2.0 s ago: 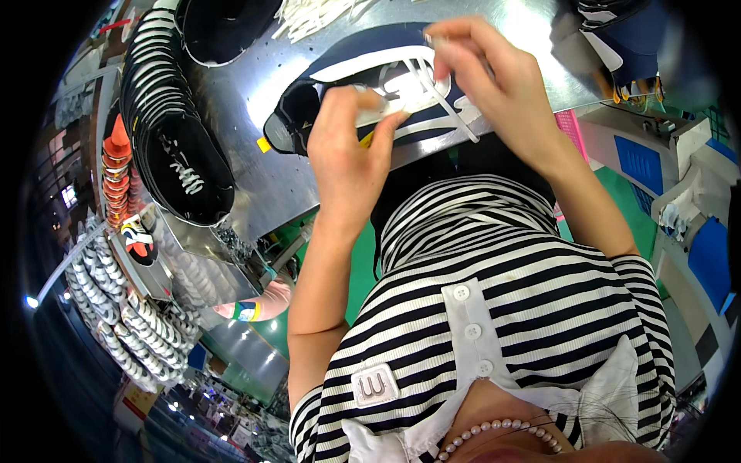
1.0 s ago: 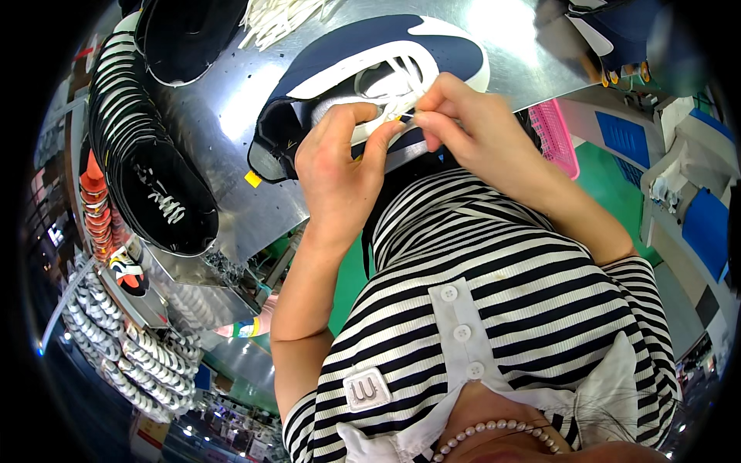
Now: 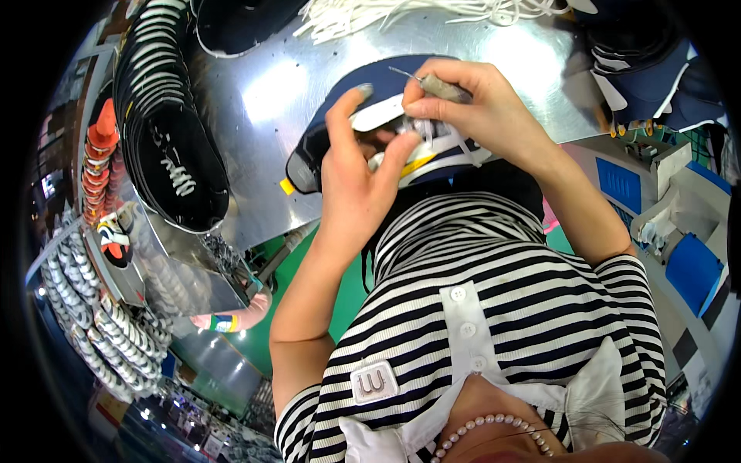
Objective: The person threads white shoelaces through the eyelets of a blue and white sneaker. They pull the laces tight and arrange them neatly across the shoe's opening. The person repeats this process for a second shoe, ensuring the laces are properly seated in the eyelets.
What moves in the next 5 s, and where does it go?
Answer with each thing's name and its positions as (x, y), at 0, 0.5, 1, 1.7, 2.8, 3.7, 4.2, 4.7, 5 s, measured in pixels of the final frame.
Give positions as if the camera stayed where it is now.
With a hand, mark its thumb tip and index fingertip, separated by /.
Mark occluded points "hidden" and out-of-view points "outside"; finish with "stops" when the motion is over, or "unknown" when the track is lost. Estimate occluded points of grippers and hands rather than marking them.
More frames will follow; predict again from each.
navy and white sneaker upper: (388, 122) (374, 125) (378, 122) (392, 102) (399, 70) (403, 98) (402, 91) (406, 90) (406, 102)
white shoelace: (431, 130) (430, 130) (417, 129) (422, 90) (425, 62) (440, 91) (438, 86) (450, 81) (436, 93)
small lacing hook tool: (435, 86) (422, 87) (449, 87) (482, 88) (499, 119) (478, 67) (469, 71) (489, 124) hidden
left hand: (422, 142)/(367, 101) (398, 121)/(375, 115) (397, 127)/(382, 103) (378, 100)/(336, 75) (414, 107)/(399, 90) (433, 126)/(418, 107) (443, 119)/(414, 108) (444, 116)/(417, 108) (444, 129)/(427, 121)
right hand: (409, 112)/(412, 106) (416, 96)/(416, 90) (413, 115)/(424, 104) (461, 91)/(467, 74) (472, 134)/(471, 124) (454, 89)/(447, 74) (454, 79)/(462, 61) (478, 126)/(482, 116) (441, 115)/(447, 111)

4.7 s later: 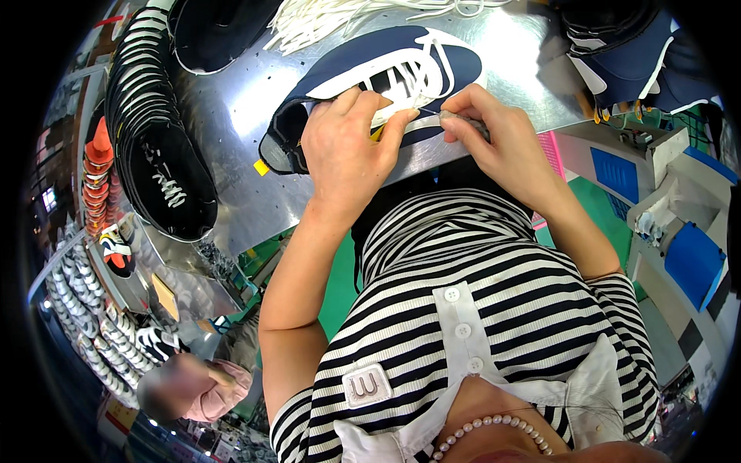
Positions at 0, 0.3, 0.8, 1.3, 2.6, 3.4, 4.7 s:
navy and white sneaker upper: (370, 93) (374, 108) (359, 133) (372, 121) (361, 129) (378, 117) (360, 109)
white shoelace: (415, 79) (402, 92) (391, 131) (403, 128) hidden (385, 127) (388, 89)
small lacing hook tool: (457, 119) hidden hidden hidden hidden (410, 125) (422, 99)
left hand: (411, 115)/(383, 110) (412, 128)/(393, 121) (390, 147)/(387, 144) (398, 152)/(388, 135) (378, 122)/(354, 101) (381, 128)/(354, 88) (386, 132)/(368, 119)
right hand: (445, 122)/(451, 112) (410, 114)/(418, 109) (414, 130)/(414, 117) unknown

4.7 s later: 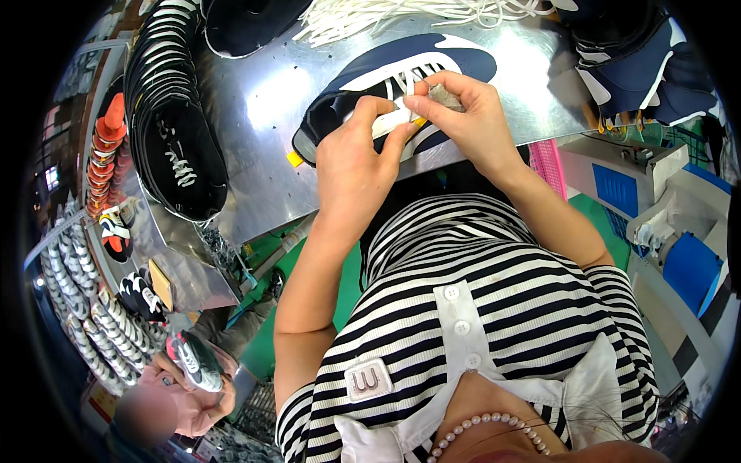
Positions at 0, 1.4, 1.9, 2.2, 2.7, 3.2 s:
navy and white sneaker upper: (391, 95) (401, 112) (340, 159) (184, 185) (163, 145) (152, 161)
white shoelace: (411, 86) (427, 113) (395, 105) (267, 127) (176, 161) (158, 166)
small lacing hook tool: (442, 97) (452, 63) (443, 75) (436, 64) outside (374, 29)
left hand: (406, 127)/(389, 114) (421, 160)/(399, 149) (316, 197)/(339, 168) (214, 188)/(206, 174) (198, 95)/(177, 105) outside
right hand: (409, 102)/(412, 99) (441, 68)/(449, 57) (417, 87)/(415, 73) (406, 71)/(404, 59) outside (363, 41)/(362, 31)

